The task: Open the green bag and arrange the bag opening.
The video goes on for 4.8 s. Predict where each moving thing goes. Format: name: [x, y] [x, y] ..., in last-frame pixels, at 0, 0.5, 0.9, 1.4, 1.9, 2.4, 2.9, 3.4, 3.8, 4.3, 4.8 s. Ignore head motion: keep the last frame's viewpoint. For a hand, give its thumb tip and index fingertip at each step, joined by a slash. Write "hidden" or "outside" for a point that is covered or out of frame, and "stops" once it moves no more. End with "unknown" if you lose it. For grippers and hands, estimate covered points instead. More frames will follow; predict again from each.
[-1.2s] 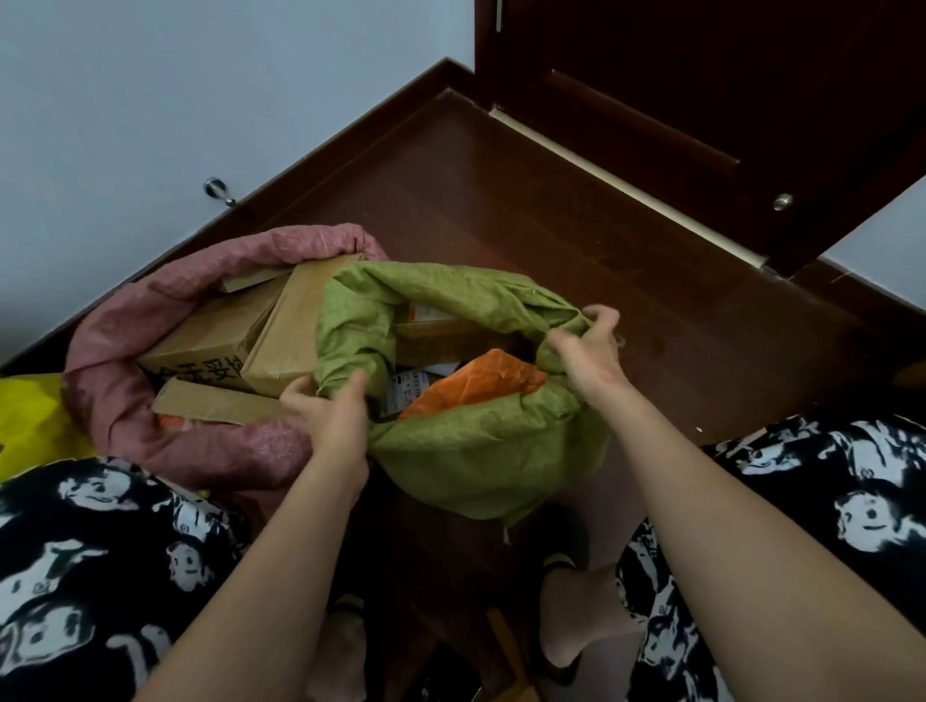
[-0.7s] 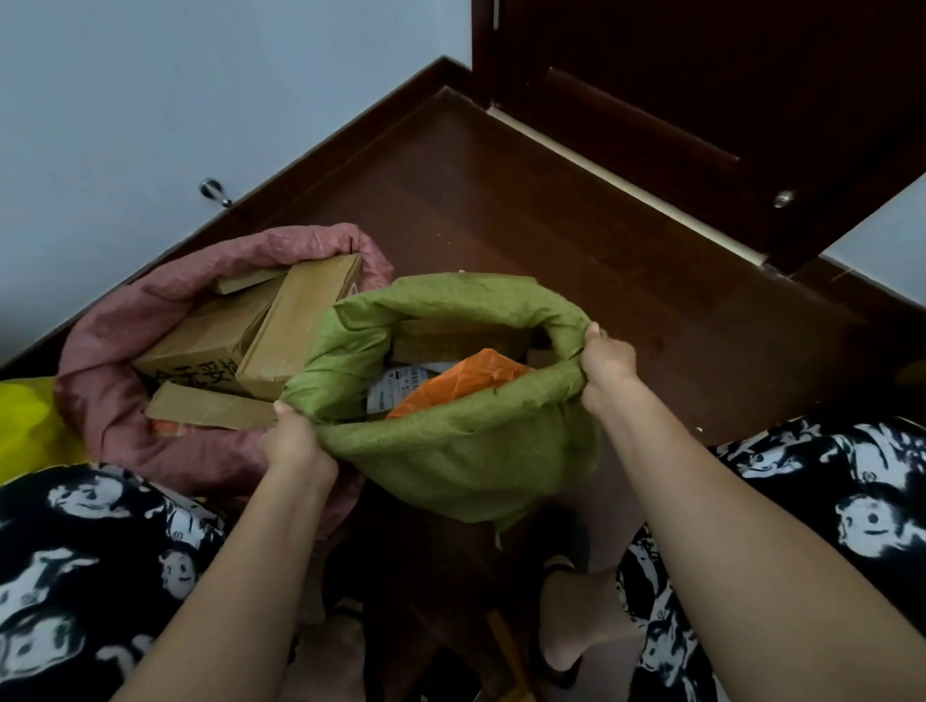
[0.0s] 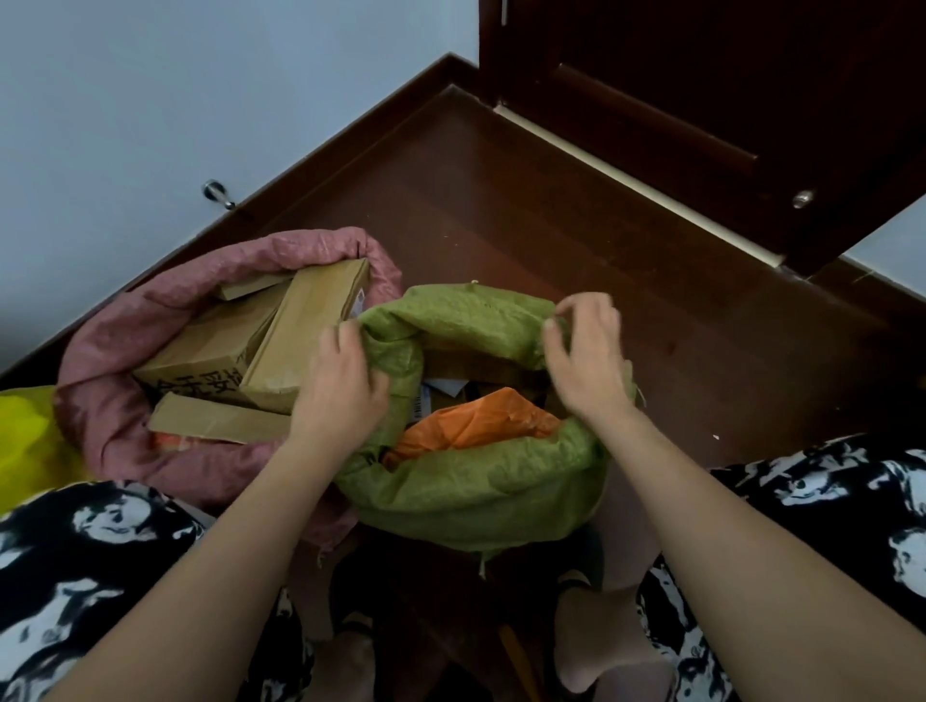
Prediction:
green woven bag: [477, 420] [472, 410] [469, 410] [462, 401] [460, 404] [460, 403] [459, 400] [467, 402] [476, 398] stops
left hand: [377, 363]/[359, 327] [411, 289]/[411, 302] [406, 278]/[426, 271] [427, 266]/[422, 276] [416, 258]/[415, 283] [432, 264]/[427, 269] [405, 256]/[402, 267] [396, 271]/[402, 283] [388, 297]/[366, 291] [367, 323]/[369, 334] [350, 312]/[359, 305]
right hand: [549, 324]/[561, 314] [532, 313]/[522, 310] [543, 269]/[536, 267] [488, 238]/[508, 239] [503, 262]/[497, 284] [490, 258]/[509, 249] [538, 293]/[533, 271] [555, 280]/[544, 273] [529, 299]/[545, 293] [566, 286]/[560, 304] [570, 299]/[564, 305]

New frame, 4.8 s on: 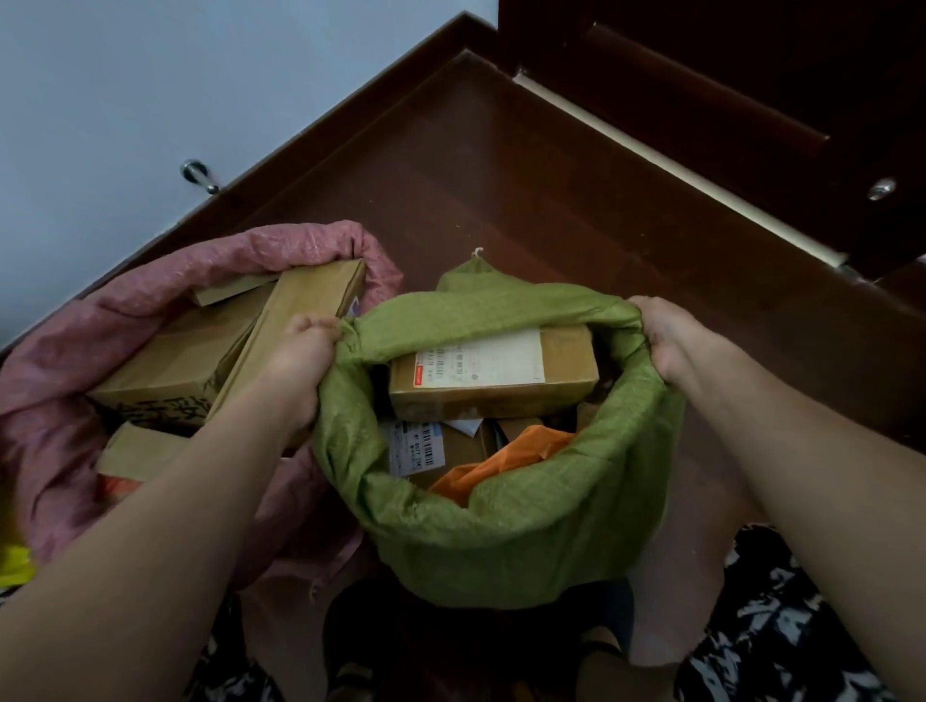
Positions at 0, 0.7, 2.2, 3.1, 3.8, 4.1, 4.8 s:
green woven bag: [498, 437] [502, 434] [496, 429] [498, 431] [490, 439] [492, 442] [480, 420]
left hand: [342, 331]/[353, 324] [334, 370]/[360, 369] [338, 479]/[378, 449] [376, 517]/[375, 487] [338, 462]/[352, 454] [376, 478]/[320, 452] [422, 483]/[411, 357]
right hand: [610, 313]/[602, 321] [652, 331]/[630, 328] [688, 362]/[637, 404] [641, 474]/[629, 466] [646, 439]/[609, 453] [661, 434]/[713, 430] [537, 327]/[515, 254]

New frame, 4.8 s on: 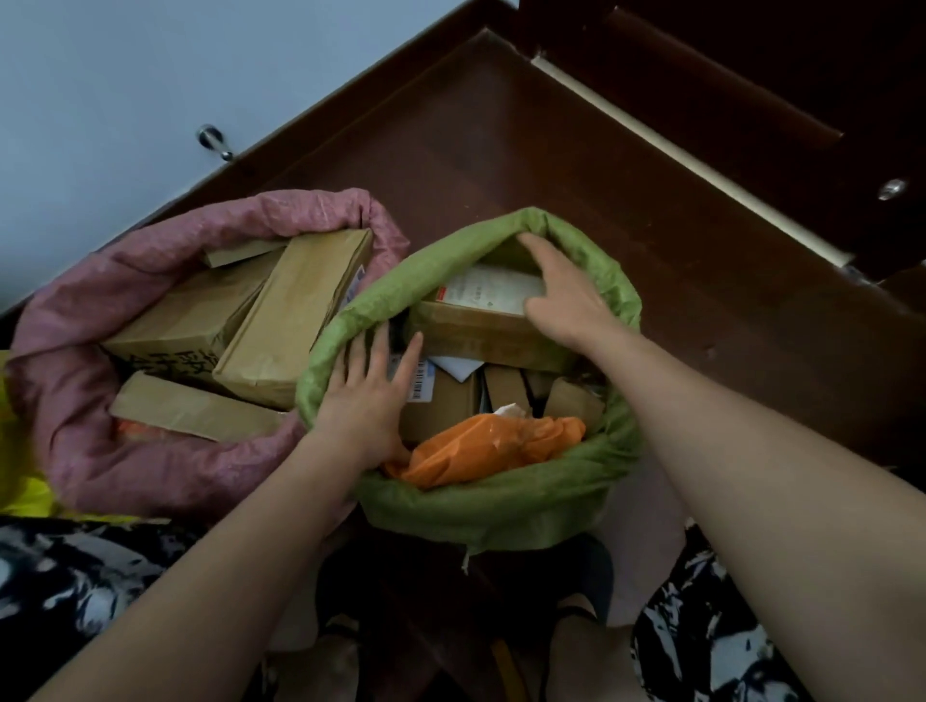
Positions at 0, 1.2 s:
green woven bag: [475, 388] [492, 420]
left hand: [416, 445]/[412, 324] [443, 456]/[417, 368]
right hand: [536, 301]/[519, 230] [556, 427]/[553, 337]

